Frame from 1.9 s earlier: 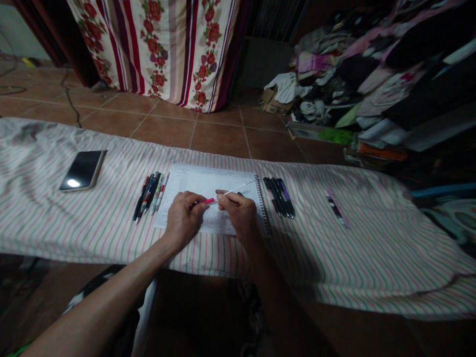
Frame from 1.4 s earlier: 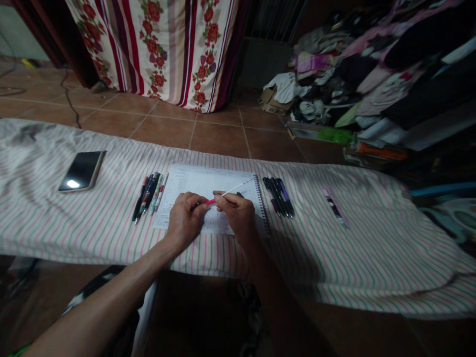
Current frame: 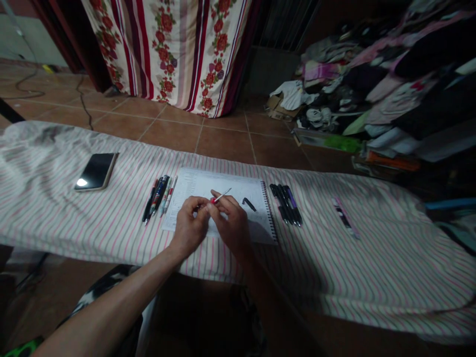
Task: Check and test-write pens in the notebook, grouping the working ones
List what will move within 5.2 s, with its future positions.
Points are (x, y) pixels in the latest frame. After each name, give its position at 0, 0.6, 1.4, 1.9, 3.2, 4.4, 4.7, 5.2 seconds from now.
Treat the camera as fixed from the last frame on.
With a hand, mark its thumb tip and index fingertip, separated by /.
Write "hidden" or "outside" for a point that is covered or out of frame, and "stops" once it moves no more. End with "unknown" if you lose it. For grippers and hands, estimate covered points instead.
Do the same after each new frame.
pink pen barrel: (210, 202) (213, 206) (212, 203) (208, 197) (222, 209) (228, 210) stops
thin white ink refill: (222, 194) (226, 197) (225, 193) (218, 186) (232, 197) (238, 203) stops
black pen grip section: (251, 204) (251, 204) (251, 204) (251, 204) (267, 189) (267, 189) (275, 187) (272, 188)
left hand: (208, 205)/(210, 206) (211, 208)/(212, 209) (212, 205)/(213, 206) (211, 201)/(211, 193) (225, 211)/(227, 209) (234, 214)/(232, 211) stops
right hand: (211, 205)/(209, 194) (225, 197)/(217, 198) (223, 199)/(218, 192) (261, 198)/(258, 194) (260, 190)/(258, 188) (256, 190)/(254, 186) (265, 188)/(262, 185) (262, 188)/(259, 186)

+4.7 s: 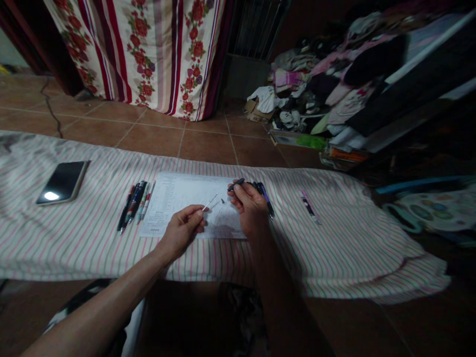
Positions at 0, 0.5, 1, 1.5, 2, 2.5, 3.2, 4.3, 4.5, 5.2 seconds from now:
thin white ink refill: (212, 201) (213, 201) (212, 202) (212, 203) (211, 204) (211, 203) (208, 203) (204, 206) (204, 206) hidden
black pen grip section: (237, 183) (234, 184) (228, 186) (226, 188) (225, 188) (223, 189) (220, 190) (213, 195) (213, 195) (209, 198)
right hand: (236, 186)/(235, 183) (233, 186)/(232, 184) (226, 189)/(226, 185) (224, 190)/(224, 186) (222, 191)/(223, 186) (221, 191)/(221, 186) (218, 193)/(219, 188) (212, 199)/(212, 194) (210, 200)/(211, 195) (207, 203)/(207, 198)

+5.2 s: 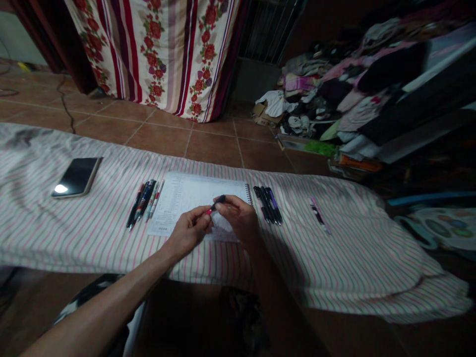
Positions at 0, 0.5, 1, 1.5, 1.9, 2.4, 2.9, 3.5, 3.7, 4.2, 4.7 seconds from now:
right hand: (217, 206)/(216, 201) (215, 208)/(216, 203) (214, 209)/(214, 206) (213, 204)/(222, 213) (213, 201)/(222, 216) (227, 194)/(219, 208) (218, 204)/(217, 202) (223, 199)/(217, 200) (222, 204)/(215, 198) (214, 204)/(222, 212) (219, 207)/(218, 205)

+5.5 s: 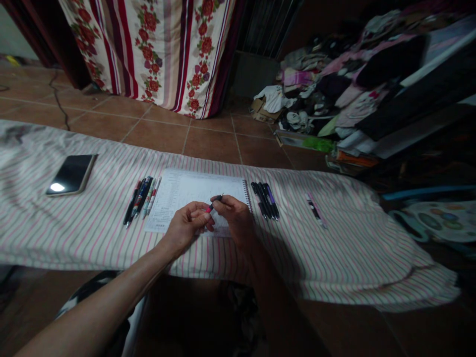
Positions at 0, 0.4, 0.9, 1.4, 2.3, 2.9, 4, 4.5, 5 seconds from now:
pink pen barrel: (207, 210) (206, 210) (208, 211) (206, 210) (211, 211) (209, 220) (205, 213) (193, 209) (197, 210)
black pen grip section: (216, 200) (216, 200) (216, 201) (215, 200) (217, 200) (218, 202) (211, 200) (200, 195) (203, 199)
left hand: (215, 214)/(211, 210) (214, 213)/(208, 210) (215, 214)/(209, 213) (211, 212)/(207, 215) (217, 214)/(218, 216) (215, 216)/(217, 223) (212, 212)/(211, 218) (197, 206)/(202, 208) (206, 208)/(205, 213)
right hand: (214, 203)/(212, 202) (210, 200)/(214, 206) (212, 203)/(209, 200) (208, 201)/(211, 211) (213, 204)/(210, 199) (215, 204)/(209, 203) (212, 203)/(211, 194) (231, 199)/(230, 197) (226, 198)/(224, 198)

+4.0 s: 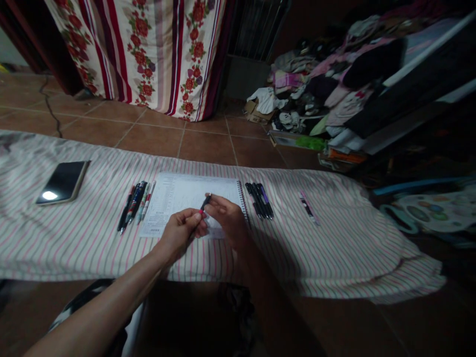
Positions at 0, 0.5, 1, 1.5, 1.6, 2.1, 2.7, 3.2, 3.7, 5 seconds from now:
pink pen barrel: (199, 215) (188, 212) (192, 213) (198, 212) stops
black pen grip section: (205, 202) (194, 197) (197, 201) (204, 203) (205, 204) (206, 207) stops
small pen tip cone: hidden (224, 200) (220, 199) (219, 195) (217, 195) (212, 199) (211, 201) stops
left hand: (206, 214)/(205, 220) (192, 209)/(196, 210) (201, 211)/(200, 215) (205, 213)/(203, 219) (206, 215)/(204, 219) (207, 215)/(202, 221) (206, 215)/(202, 222) (205, 215)/(202, 221) (203, 214)/(201, 220) (205, 218)/(199, 220)
right hand: (206, 205)/(205, 196) (225, 200)/(225, 199) (221, 200)/(219, 199) (222, 193)/(219, 192) (221, 193)/(218, 191) (216, 196)/(213, 195) (213, 198)/(211, 197) (213, 199)/(210, 198) (212, 199)/(210, 199) (211, 199)/(211, 203)

